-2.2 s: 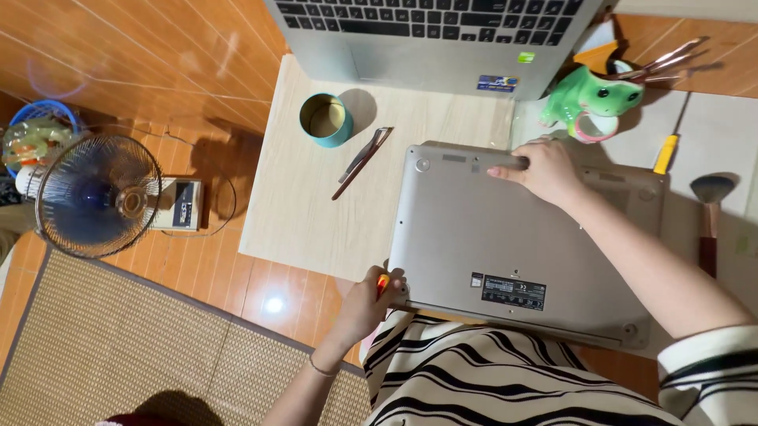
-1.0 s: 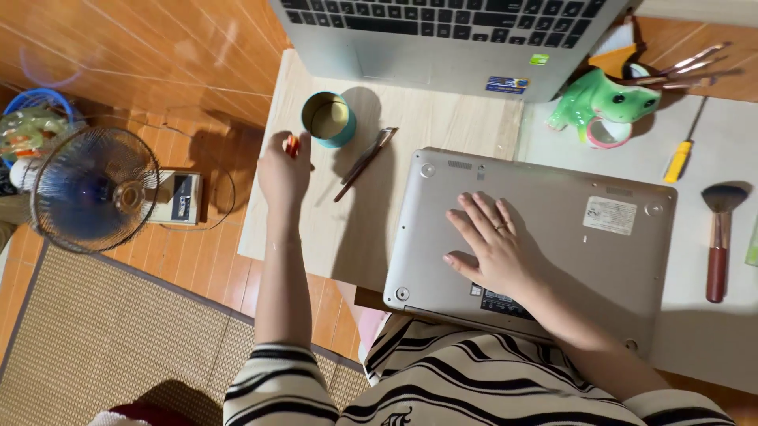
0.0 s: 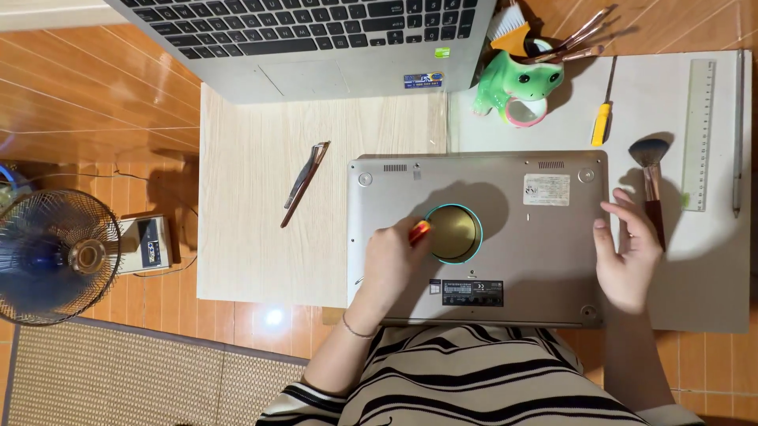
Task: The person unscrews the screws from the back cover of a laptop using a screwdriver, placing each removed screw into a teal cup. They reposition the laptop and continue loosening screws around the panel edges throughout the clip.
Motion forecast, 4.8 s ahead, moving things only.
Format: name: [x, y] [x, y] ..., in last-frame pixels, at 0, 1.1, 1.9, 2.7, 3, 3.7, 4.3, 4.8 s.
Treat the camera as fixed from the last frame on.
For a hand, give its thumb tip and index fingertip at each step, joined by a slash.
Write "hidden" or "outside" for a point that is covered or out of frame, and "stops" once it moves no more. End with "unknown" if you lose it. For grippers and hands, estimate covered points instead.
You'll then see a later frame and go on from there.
teal metal cup: [452, 233] [441, 236] [500, 261] [494, 269] [494, 266] [450, 150] [417, 117] [418, 124]
red and yellow screwdriver: [419, 232] [310, 260] [408, 358] [435, 336] [425, 336] [322, 273] [299, 207] [307, 202]
left hand: [428, 232]/[422, 223] [303, 251]/[302, 234] [427, 395]/[395, 359] [455, 356]/[425, 339] [444, 360]/[411, 340] [310, 275]/[297, 282] [297, 202]/[287, 209] [313, 195]/[299, 204]
right hand: [599, 223]/[605, 208] [432, 267]/[457, 201] [473, 277]/[537, 242] [468, 279]/[528, 255] [468, 280]/[530, 251] [436, 184]/[471, 123] [405, 166]/[438, 118] [406, 185]/[409, 173]

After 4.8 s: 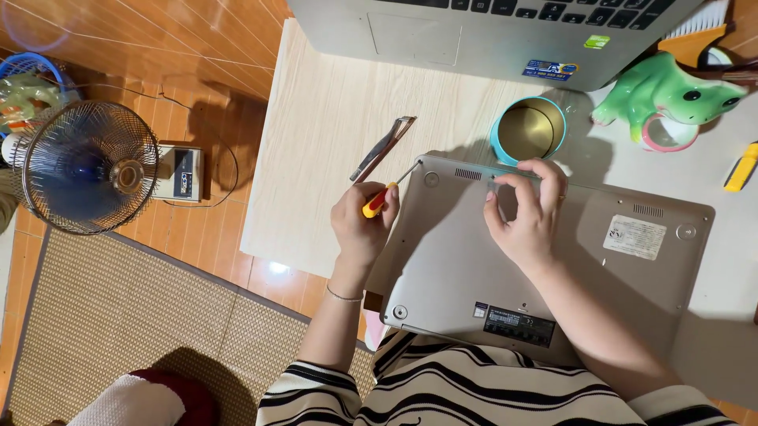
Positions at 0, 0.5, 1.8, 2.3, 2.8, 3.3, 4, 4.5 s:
red and yellow screwdriver: [387, 192] [393, 189] [355, 181] [337, 175] [371, 165] [383, 171] [388, 150] [398, 153]
left hand: [394, 186]/[379, 192] [402, 185]/[383, 190] [332, 178]/[339, 177] [331, 186]/[331, 173] [373, 170]/[363, 161] [397, 174]/[387, 183] [421, 172]/[404, 162] [430, 170]/[410, 175]
right hand: [493, 193]/[504, 182] [492, 192]/[496, 182] [425, 193]/[423, 163] [426, 191]/[426, 162] [432, 188]/[430, 164] [457, 175]/[456, 150] [443, 141]/[455, 157] [431, 135]/[449, 159]

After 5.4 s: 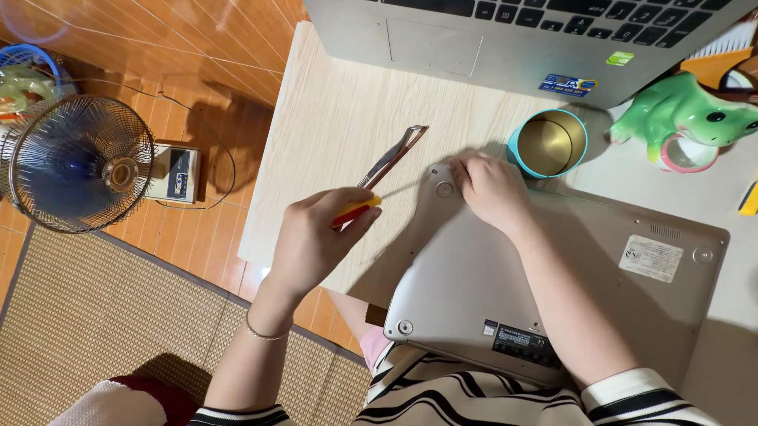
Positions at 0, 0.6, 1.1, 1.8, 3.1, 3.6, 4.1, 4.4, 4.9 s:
red and yellow screwdriver: [373, 202] [399, 189] [397, 187] [399, 178] hidden hidden hidden hidden hidden
left hand: [377, 212]/[368, 194] [403, 191]/[392, 186] [402, 188]/[391, 184] [406, 172]/[393, 173] [457, 170]/[464, 151] [478, 180]/[514, 154] [463, 180]/[488, 155] [477, 183]/[484, 167] [470, 167]/[494, 153]

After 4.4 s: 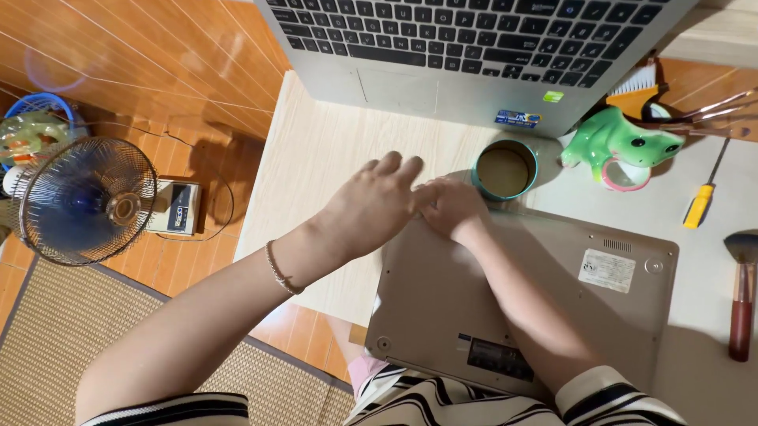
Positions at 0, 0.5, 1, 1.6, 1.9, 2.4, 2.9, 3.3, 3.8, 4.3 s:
left hand: [424, 205]/[429, 190] [419, 191]/[438, 179] [407, 207]/[400, 201] [413, 196]/[421, 186] [409, 199]/[408, 195] [395, 200]/[393, 194] [407, 182]/[389, 184] [390, 201]/[389, 201] [400, 215]/[409, 213] [339, 213]/[364, 188]
right hand: [423, 199]/[434, 200] [419, 206]/[421, 205] [416, 201]/[425, 203] [421, 201]/[427, 198] [419, 201]/[434, 204] [419, 197]/[426, 199] [415, 195]/[428, 204] [418, 195]/[424, 196] [425, 200]/[428, 192] [414, 192]/[419, 191]

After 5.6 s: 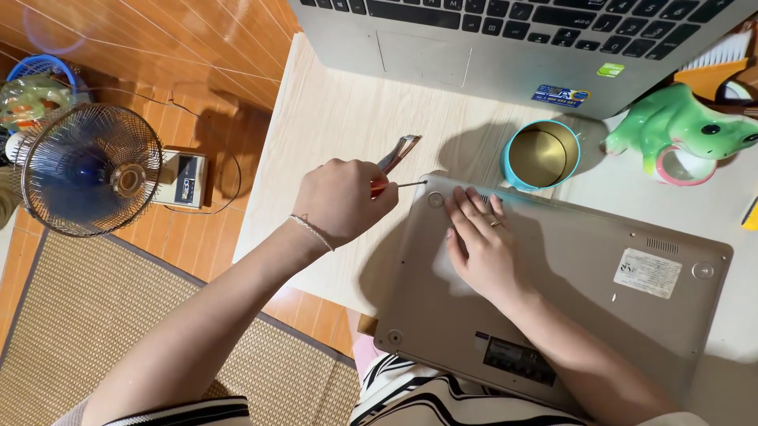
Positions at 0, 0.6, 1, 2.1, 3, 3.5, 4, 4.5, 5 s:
closed silver laptop with labelled back cover: [551, 298] [551, 298] [551, 298] [551, 298] [551, 298] [540, 321] [532, 316] [554, 324] [554, 324]
teal metal cup: [540, 155] [540, 155] [540, 155] [540, 155] [602, 186] [703, 390] [653, 405] outside outside
red and yellow screwdriver: [386, 187] hidden hidden [420, 177] [312, 296] [368, 280] [399, 281] [382, 300] outside
left hand: [390, 186]/[378, 192] [416, 168]/[411, 171] [411, 185]/[414, 174] [396, 157]/[387, 157] [320, 299]/[322, 288] [377, 286]/[377, 277] [405, 289]/[402, 272] [389, 300]/[380, 261] outside
right hand: [453, 228]/[449, 201] [454, 228]/[450, 200] [453, 226]/[450, 201] [454, 228]/[452, 204] [566, 223]/[652, 157] [661, 410]/outside [609, 425]/[692, 382] outside outside

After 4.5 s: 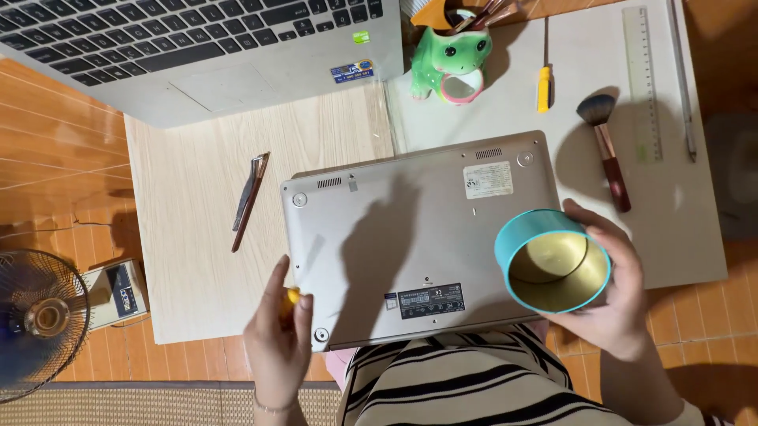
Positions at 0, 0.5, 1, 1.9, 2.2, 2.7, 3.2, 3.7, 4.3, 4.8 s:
teal metal cup: [552, 262] [501, 291] [474, 307] [413, 210] [373, 124] [366, 114] stops
red and yellow screwdriver: [293, 295] [382, 397] [426, 397] [321, 371] [288, 348] [289, 315] [324, 280] [371, 222] [459, 149] [458, 149]
left hand: [298, 292]/[276, 262] outside/[369, 393] [435, 423]/[412, 409] [325, 386]/[304, 368] [291, 356]/[272, 346] [280, 318]/[268, 314] [315, 285]/[306, 278] [362, 224]/[358, 224] [461, 144]/[452, 150] [459, 144]/[449, 151]
right hand: [525, 301]/[589, 229] [478, 322]/[536, 278] [461, 328]/[507, 306] [416, 248]/[432, 179] [371, 160]/[389, 87] [459, 179]/[464, 145] [541, 163]/[541, 147] [518, 159]/[519, 147] [529, 137]/[520, 125] [522, 137]/[516, 126]

